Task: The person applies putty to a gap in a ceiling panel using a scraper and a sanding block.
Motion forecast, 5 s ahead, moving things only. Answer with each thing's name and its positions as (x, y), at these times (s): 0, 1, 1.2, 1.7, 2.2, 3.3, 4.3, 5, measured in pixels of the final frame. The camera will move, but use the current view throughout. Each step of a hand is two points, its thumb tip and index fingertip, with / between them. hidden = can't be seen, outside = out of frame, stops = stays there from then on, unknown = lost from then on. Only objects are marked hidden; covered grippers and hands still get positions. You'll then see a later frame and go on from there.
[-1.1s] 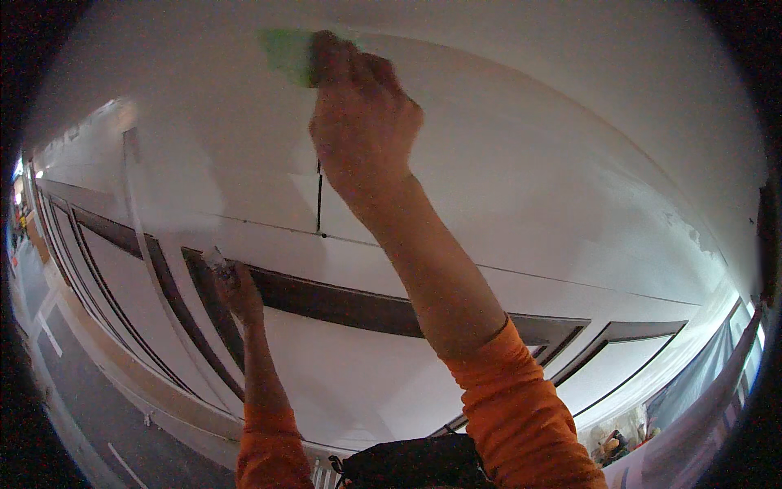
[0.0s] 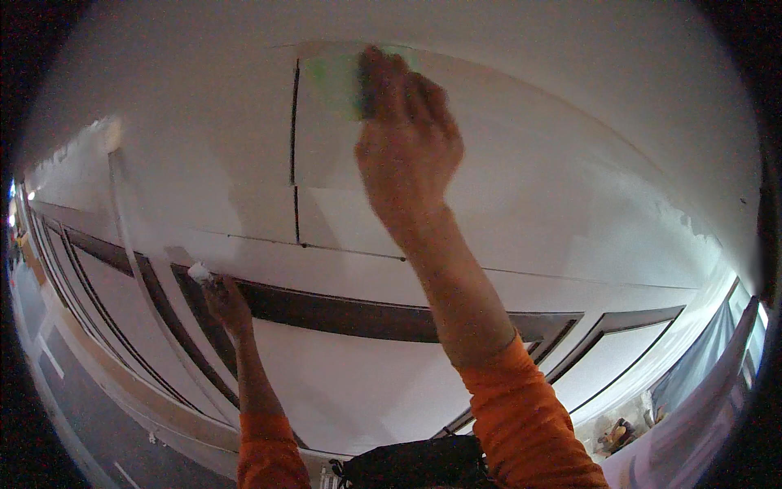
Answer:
green plastic scraper: (354, 81) (645, 188) (634, 177) (580, 147) (352, 86) (498, 364) (548, 354) (481, 121)
small metal putty knife: (205, 279) (202, 276) (195, 278) (201, 279) (200, 277) (200, 291) (302, 361) (183, 242)
left hand: (223, 277)/(215, 276) (217, 278)/(214, 277) (216, 277)/(206, 277) (224, 280)/(218, 279) (223, 278)/(215, 274) (232, 300)/(224, 293) (312, 366)/(317, 369) (199, 232)/(190, 247)
right hand: (374, 106)/(377, 56) (629, 184)/(629, 183) (623, 174)/(625, 173) (571, 147)/(581, 126) (387, 114)/(375, 67) (498, 373)/(499, 360) (553, 363)/(561, 350) (451, 136)/(471, 94)

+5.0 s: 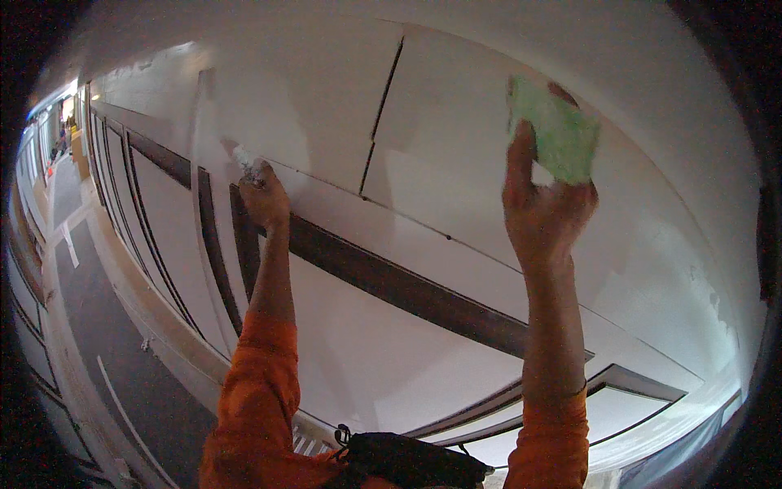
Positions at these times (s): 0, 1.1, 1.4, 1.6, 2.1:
green plastic scraper: (553, 130) (598, 147) (558, 123) (468, 87) (386, 51)
small metal putty knife: (249, 169) (209, 191) (237, 186) (217, 186) (221, 186)
left hand: (268, 164)/(254, 175) (226, 189)/(212, 189) (250, 186)/(241, 188) (237, 189)/(223, 189) (238, 189)/(229, 192)
right hand: (526, 135)/(550, 104) (570, 140)/(603, 117) (529, 128)/(547, 92) (471, 98)/(467, 49) (394, 68)/(393, 29)

